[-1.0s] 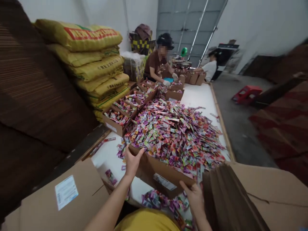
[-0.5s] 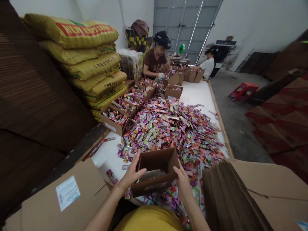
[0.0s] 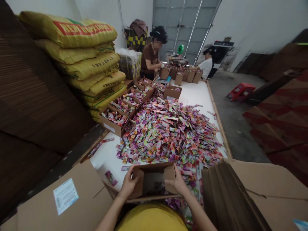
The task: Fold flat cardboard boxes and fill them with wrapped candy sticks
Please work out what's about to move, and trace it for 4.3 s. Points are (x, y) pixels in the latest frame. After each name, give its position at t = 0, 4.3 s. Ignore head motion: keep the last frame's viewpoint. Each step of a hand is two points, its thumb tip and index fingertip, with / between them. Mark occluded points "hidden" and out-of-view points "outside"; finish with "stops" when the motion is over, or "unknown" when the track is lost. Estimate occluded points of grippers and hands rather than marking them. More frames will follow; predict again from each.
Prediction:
brown cardboard box with white label: (153, 182) (155, 160)
left hand: (140, 176)/(139, 165) (158, 163)/(159, 159)
right hand: (166, 179)/(171, 164) (157, 167)/(153, 162)

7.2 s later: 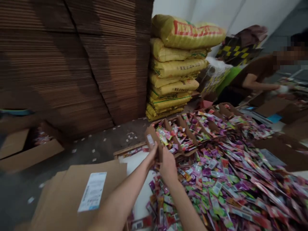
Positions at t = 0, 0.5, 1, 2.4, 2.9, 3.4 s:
brown cardboard box with white label: (89, 196) (90, 230) outside outside outside outside

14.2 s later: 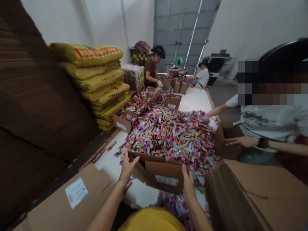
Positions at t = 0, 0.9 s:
brown cardboard box with white label: (156, 173) (151, 192)
left hand: (138, 158)/(130, 149) (135, 178)/(140, 176)
right hand: (183, 170)/(182, 167) (169, 215)/(168, 189)

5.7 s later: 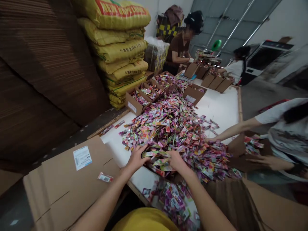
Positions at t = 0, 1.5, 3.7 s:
brown cardboard box with white label: (159, 162) (160, 161) (127, 105)
bunch of wrapped candy sticks: (158, 156) (164, 160) (126, 100)
left hand: (149, 158)/(149, 145) (158, 161)/(161, 157) (123, 106)/(126, 110)
right hand: (164, 159)/(162, 159) (167, 193)/(172, 186) (128, 108)/(130, 103)

